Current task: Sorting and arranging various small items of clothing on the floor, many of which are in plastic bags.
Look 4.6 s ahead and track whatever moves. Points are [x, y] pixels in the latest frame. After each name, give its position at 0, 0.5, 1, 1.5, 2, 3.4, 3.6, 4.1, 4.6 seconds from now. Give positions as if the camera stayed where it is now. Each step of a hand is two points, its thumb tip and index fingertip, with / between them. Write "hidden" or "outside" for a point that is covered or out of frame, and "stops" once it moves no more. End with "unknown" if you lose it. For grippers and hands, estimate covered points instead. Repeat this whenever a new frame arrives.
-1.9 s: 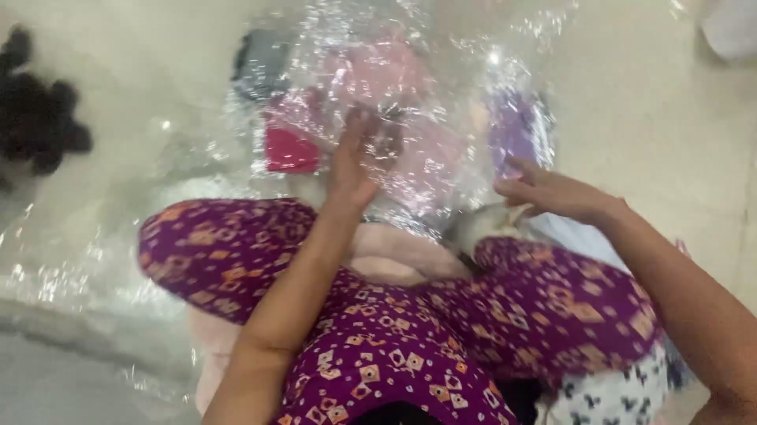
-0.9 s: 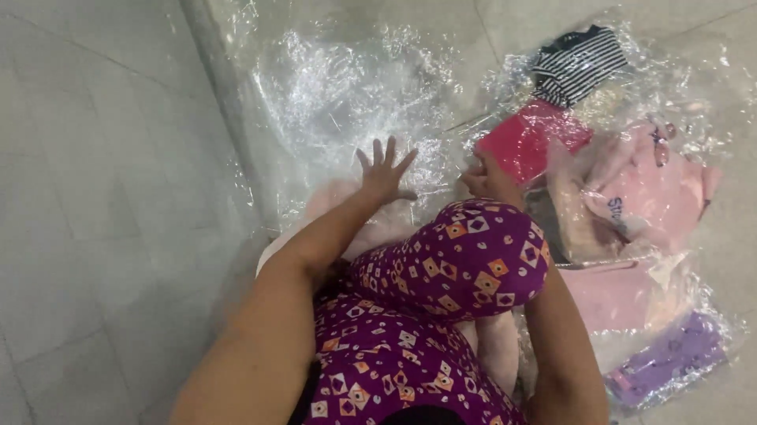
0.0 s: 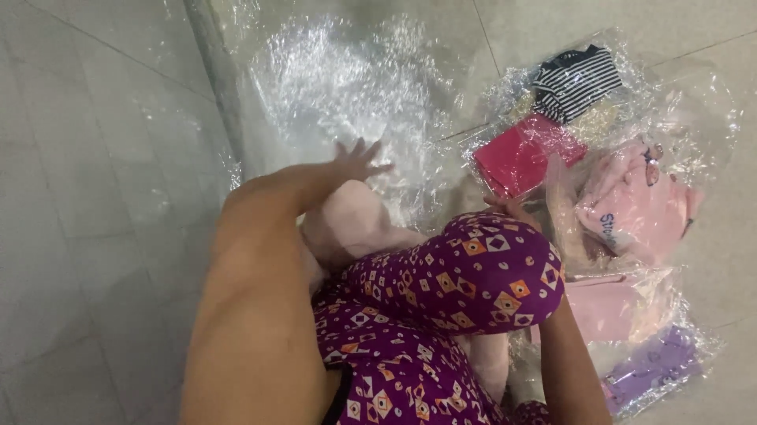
plain light pink folded garment: [597, 307] [597, 307] [577, 327] [598, 332] [698, 376] [613, 340] [612, 314] [618, 335] [637, 348]
clear plastic bag: [609, 307] [609, 307] [594, 334] [619, 339] [695, 374] [640, 360] [643, 335] [644, 360] [654, 355]
left hand: [370, 199]/[396, 165] [445, 186]/[443, 179] [737, 361]/[716, 329] [608, 324]/[607, 313] [692, 381]/[696, 363] [731, 358]/[743, 324] [728, 408]/[698, 378] [718, 361]/[694, 368] outside
right hand: [487, 197]/[484, 186] [511, 258]/[520, 219] [564, 364]/[636, 337] [637, 393]/[647, 370] [741, 392]/[720, 389] [740, 406]/[735, 389] [738, 403]/[716, 398] outside [700, 370]/[704, 369]

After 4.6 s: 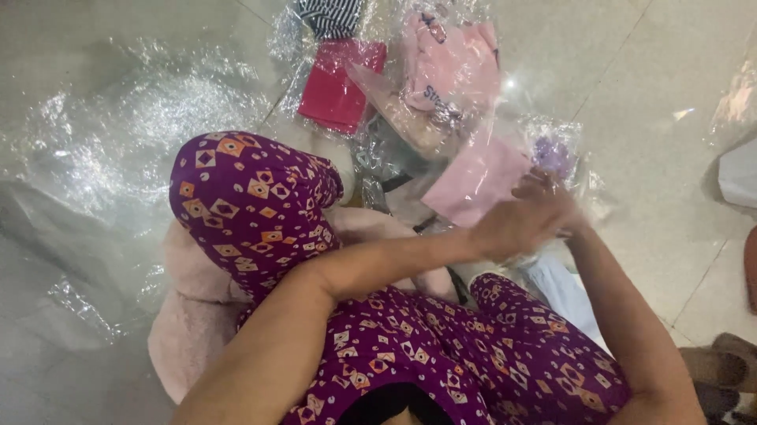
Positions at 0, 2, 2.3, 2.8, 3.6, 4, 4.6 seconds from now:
plain light pink folded garment: [477, 181] [577, 322] stops
clear plastic bag: [487, 177] [430, 63] [428, 108] [273, 111] [108, 113] stops
pink strawberry garment: [450, 65] [450, 65] [450, 65] [450, 65] [450, 65] [405, 23] [468, 7]
clear plastic bag: [450, 53] [450, 53] [450, 53] [450, 53] [450, 53] outside outside
left hand: [566, 222]/[562, 211] outside/[422, 2] [368, 39]/[377, 52] [216, 110]/[208, 111] [104, 85]/[73, 59] outside/[361, 2] [488, 73]/[521, 26]
right hand: [524, 164]/[531, 161] [572, 271]/[590, 247] [465, 176]/[504, 165] [354, 164]/[350, 140] [347, 137]/[355, 99] [370, 135]/[372, 106] [412, 159]/[391, 140]

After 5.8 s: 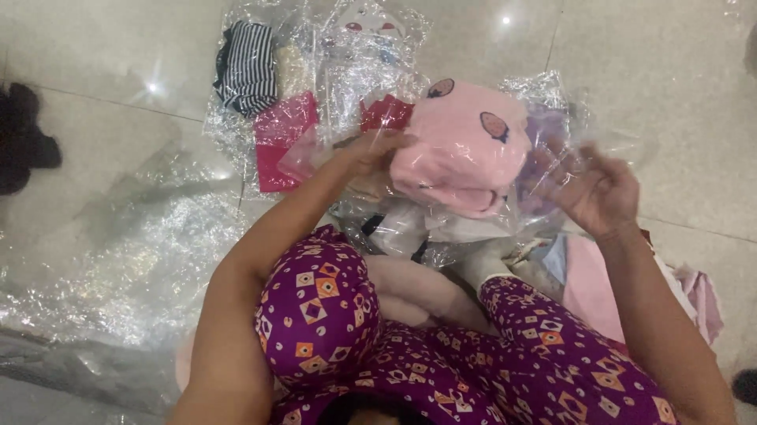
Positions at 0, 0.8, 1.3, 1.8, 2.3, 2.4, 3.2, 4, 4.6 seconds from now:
pink strawberry garment: [461, 144] [461, 159] [473, 172] [530, 185] [661, 261] [717, 301] [569, 275] stops
clear plastic bag: [485, 151] [466, 161] [461, 169] [464, 180] [420, 184] [419, 189] [443, 185] [400, 196] [394, 184]
left hand: [416, 142]/[420, 142] [435, 136]/[426, 135] [419, 124]/[405, 132] [382, 107]/[367, 112] [304, 132]/[305, 151] [308, 136]/[308, 152] [360, 137]/[353, 157] [357, 186]/[354, 174] [299, 145]/[311, 129]
right hand: [602, 155]/[591, 146] [506, 185]/[505, 152] [507, 233]/[518, 215] [589, 259]/[610, 258] outside outside outside [485, 270]/[465, 271] [491, 298]/[484, 259]

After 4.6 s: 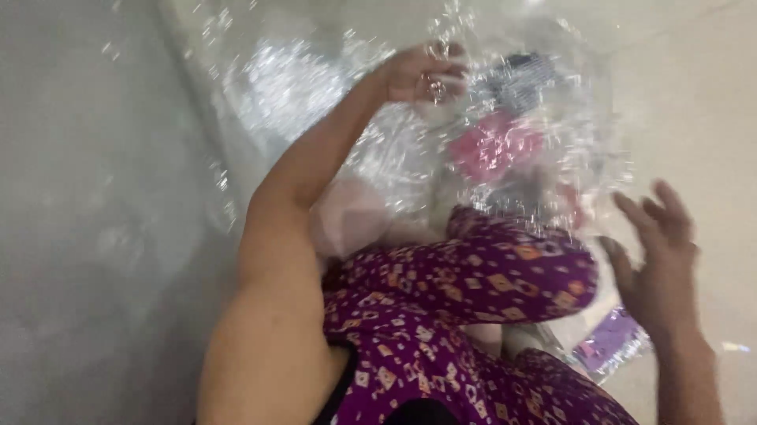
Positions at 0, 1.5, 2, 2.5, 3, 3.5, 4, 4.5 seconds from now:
clear plastic bag: [526, 124] [236, 155] [236, 155] hidden hidden hidden hidden hidden
black and white striped garment: [515, 83] outside outside outside [643, 75] [623, 95] [613, 109] [607, 115]
clear plastic bag: [515, 83] outside outside outside [655, 46] [627, 59] [616, 92] [620, 80]
left hand: [453, 60]/[464, 53] [389, 44]/[349, 8] [397, 17]/[387, 5] [578, 9]/[570, 13] [594, 70]/[597, 72] [570, 29]/[603, 65] [591, 87]/[599, 93] [603, 72]/[599, 94]
right hand: [605, 245]/[616, 201] [606, 187]/[613, 171] [572, 170]/[566, 160] [732, 27]/[703, 33] [679, 63]/[670, 70] [657, 74]/[672, 82] [588, 104]/[643, 50] [608, 67]/[623, 63]

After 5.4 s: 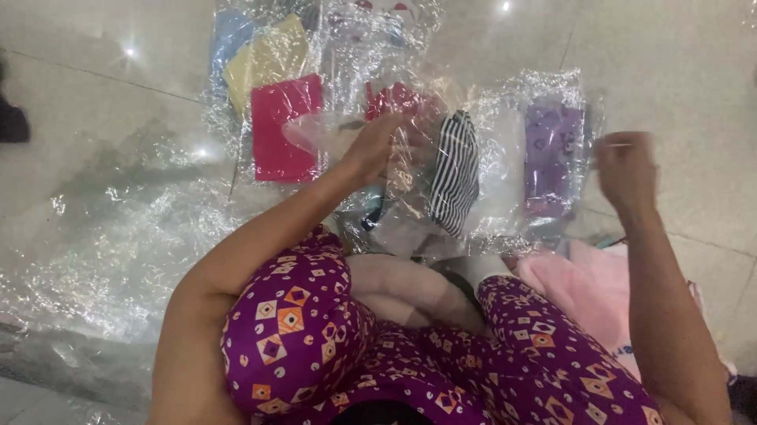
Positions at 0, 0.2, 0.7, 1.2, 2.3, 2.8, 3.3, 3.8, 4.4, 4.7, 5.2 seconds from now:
black and white striped garment: [454, 172] [460, 171] [457, 170] [464, 164] [708, 208] [576, 208] stops
clear plastic bag: [438, 165] [447, 162] [441, 160] [472, 162] [497, 155] [385, 112] [634, 184] [209, 231] [150, 215] stops
white garment in plastic bag: [497, 171] [497, 171] [497, 171] [497, 171] [497, 171] [497, 171] [497, 171] [497, 171] [497, 171] [481, 157] [523, 135]
left hand: [414, 107]/[428, 122] [404, 111]/[408, 110] [397, 115]/[407, 118] [405, 116]/[414, 119] [403, 113]/[410, 99] [298, 119]/[307, 89] [573, 269]/[537, 272] [314, 278]/[277, 220] [270, 262]/[246, 248] [329, 184]/[327, 182] [470, 137]/[459, 120]
right hand: [602, 142]/[604, 144] [534, 173]/[562, 159] [547, 171]/[560, 171] [526, 198]/[502, 188] [683, 192]/[689, 166] [594, 194]/[623, 173] [610, 247]/[612, 247] [322, 208]/[313, 174] [498, 151]/[503, 130] [490, 167]/[529, 151] [533, 146]/[551, 139]

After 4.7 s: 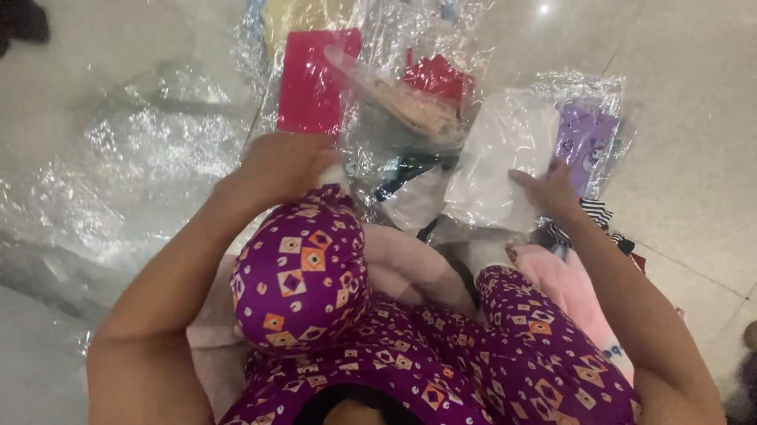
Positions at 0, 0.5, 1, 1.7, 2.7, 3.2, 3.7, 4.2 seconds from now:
white garment in plastic bag: [503, 159] [552, 146] [515, 140] [511, 97] [566, 149] [470, 120] [425, 121] [420, 108]
left hand: [343, 158]/[340, 155] [496, 136]/[486, 117] [516, 118]/[509, 112] [488, 62]/[480, 82] [462, 47]/[488, 66] [471, 118]/[464, 112] [440, 113]/[402, 102] [412, 100]/[408, 89]
right hand: [508, 171]/[550, 162] [560, 158]/[578, 154] [528, 149]/[538, 150] [505, 198]/[562, 84] [652, 205]/[632, 175] [672, 74]/[691, 47] [531, 165]/[559, 160] [536, 166]/[528, 171]

